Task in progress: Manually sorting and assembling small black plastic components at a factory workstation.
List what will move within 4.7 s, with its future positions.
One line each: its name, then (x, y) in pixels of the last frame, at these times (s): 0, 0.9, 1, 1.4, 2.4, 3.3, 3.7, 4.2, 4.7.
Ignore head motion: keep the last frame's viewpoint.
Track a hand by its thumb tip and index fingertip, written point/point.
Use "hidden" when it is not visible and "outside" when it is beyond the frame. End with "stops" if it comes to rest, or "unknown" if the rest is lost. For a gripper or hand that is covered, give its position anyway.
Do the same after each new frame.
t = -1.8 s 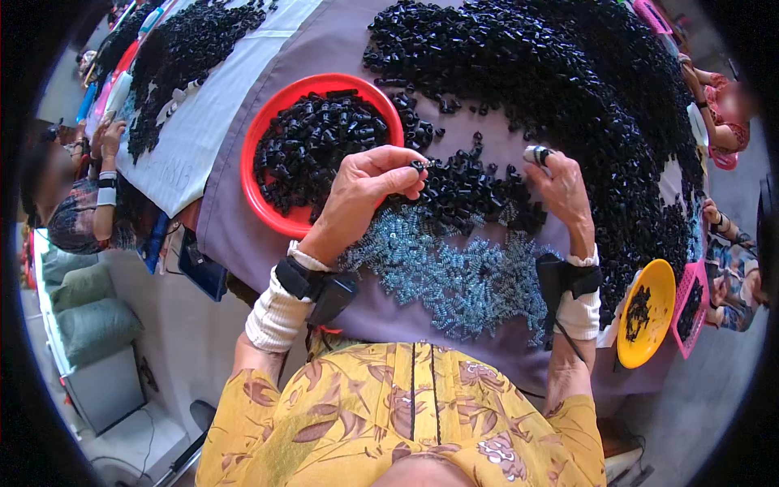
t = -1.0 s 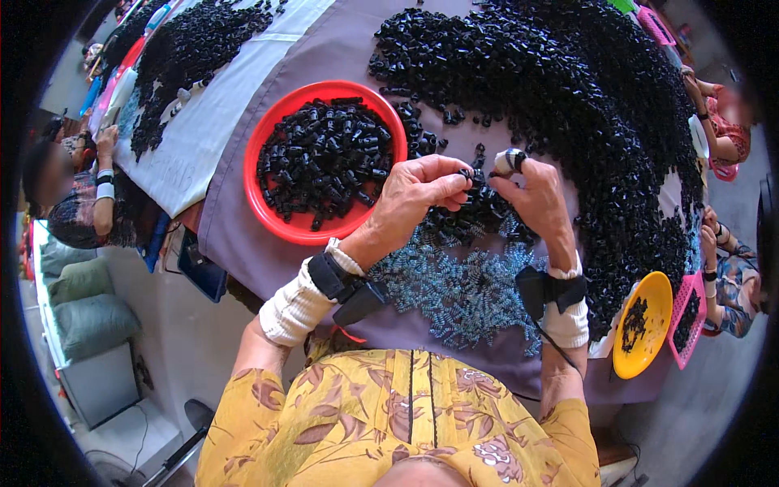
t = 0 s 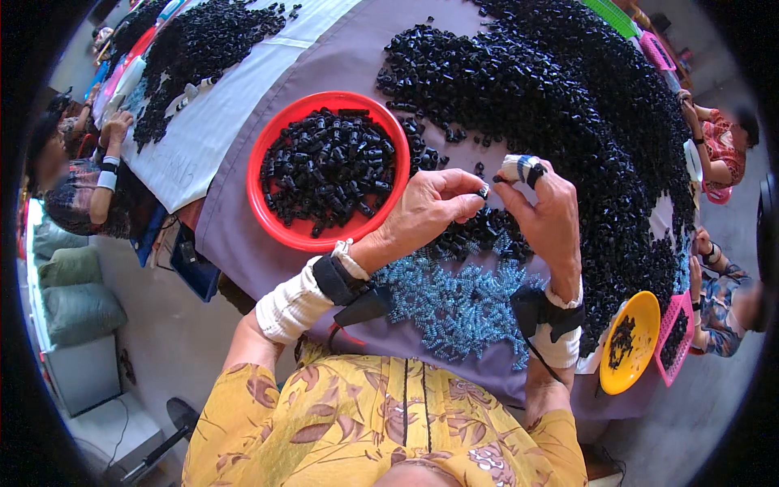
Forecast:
small black plastic piece: (482, 192) (486, 193) (489, 195) (468, 185) (482, 202) (488, 190) (493, 189) (493, 219) (480, 206)
left hand: (478, 198)/(483, 192) (480, 196)/(488, 192) (483, 198)/(492, 194) (462, 188)/(470, 183) (478, 204)/(485, 201) (484, 199)/(491, 189) (486, 195)/(493, 188) (487, 219)/(494, 216) (476, 207)/(482, 205)
right hand: (499, 189)/(506, 176) (498, 191)/(504, 178) (497, 190)/(503, 175) (503, 223)/(510, 215) (510, 212)/(515, 206) (488, 196)/(500, 190) (502, 199)/(510, 193) (518, 215)/(523, 210) (498, 191)/(506, 192)

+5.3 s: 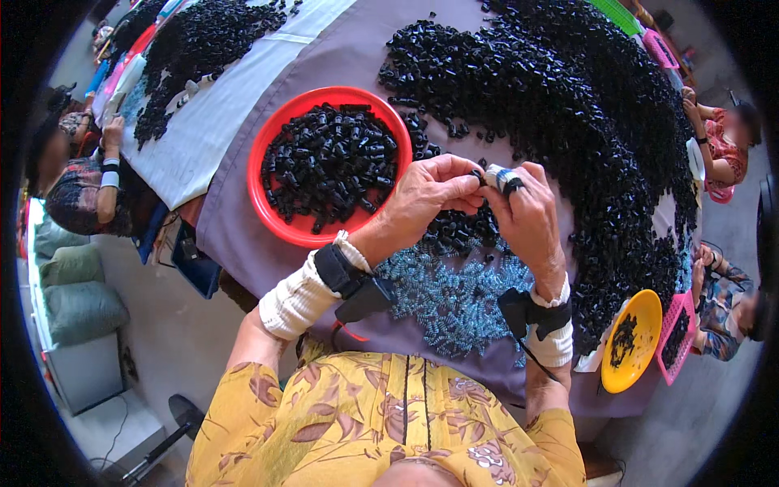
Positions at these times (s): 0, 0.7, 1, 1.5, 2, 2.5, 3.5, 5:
small black plastic piece: (484, 181) (486, 170) (492, 165) (484, 174) (488, 174) (485, 177) (474, 181) hidden
left hand: (470, 177)/(479, 172) (473, 166)/(478, 156) (479, 174)/(484, 163) (477, 182)/(484, 172) (477, 184)/(483, 173) (475, 187)/(481, 177) (461, 193)/(472, 178) (470, 188)/(479, 196)
right hand: (488, 189)/(491, 178) (488, 177)/(496, 166) (493, 173)/(503, 163) (488, 181)/(495, 167) (490, 183)/(499, 178) (487, 185)/(495, 185) (480, 189)/(487, 195) (462, 202)/(489, 197)

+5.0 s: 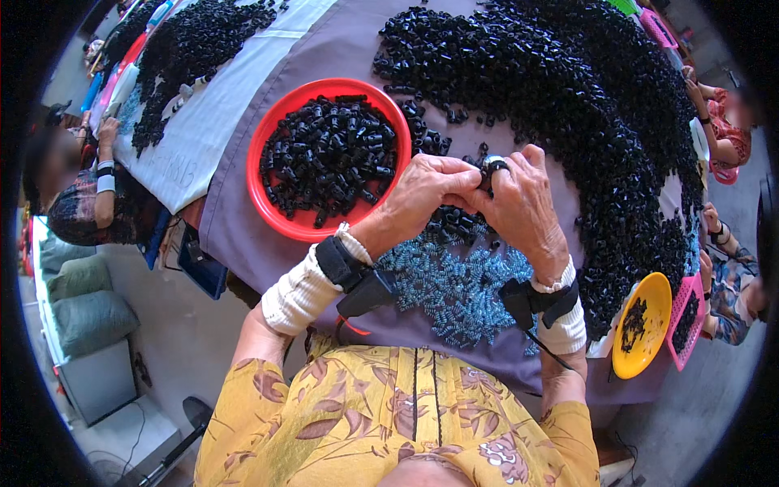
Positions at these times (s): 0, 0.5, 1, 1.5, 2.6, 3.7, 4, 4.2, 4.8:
small black plastic piece: hidden hidden hidden hidden hidden (493, 206) (483, 183) (504, 218) (481, 183)
left hand: (472, 175)/(482, 182) (469, 163)/(480, 182) (471, 166)/(484, 186) (472, 175)/(479, 191) (366, 137)/(385, 158) (483, 199)/(487, 200) (477, 179)/(480, 180) (499, 212)/(503, 214) (478, 181)/(485, 176)
right hand: (465, 189)/(493, 183) (471, 187)/(501, 184) (475, 189)/(502, 189) (471, 194)/(494, 192) (540, 179)/(547, 174) (502, 195)/(501, 187) (523, 209)/(527, 206) (514, 218)/(521, 220) (513, 211)/(521, 206)

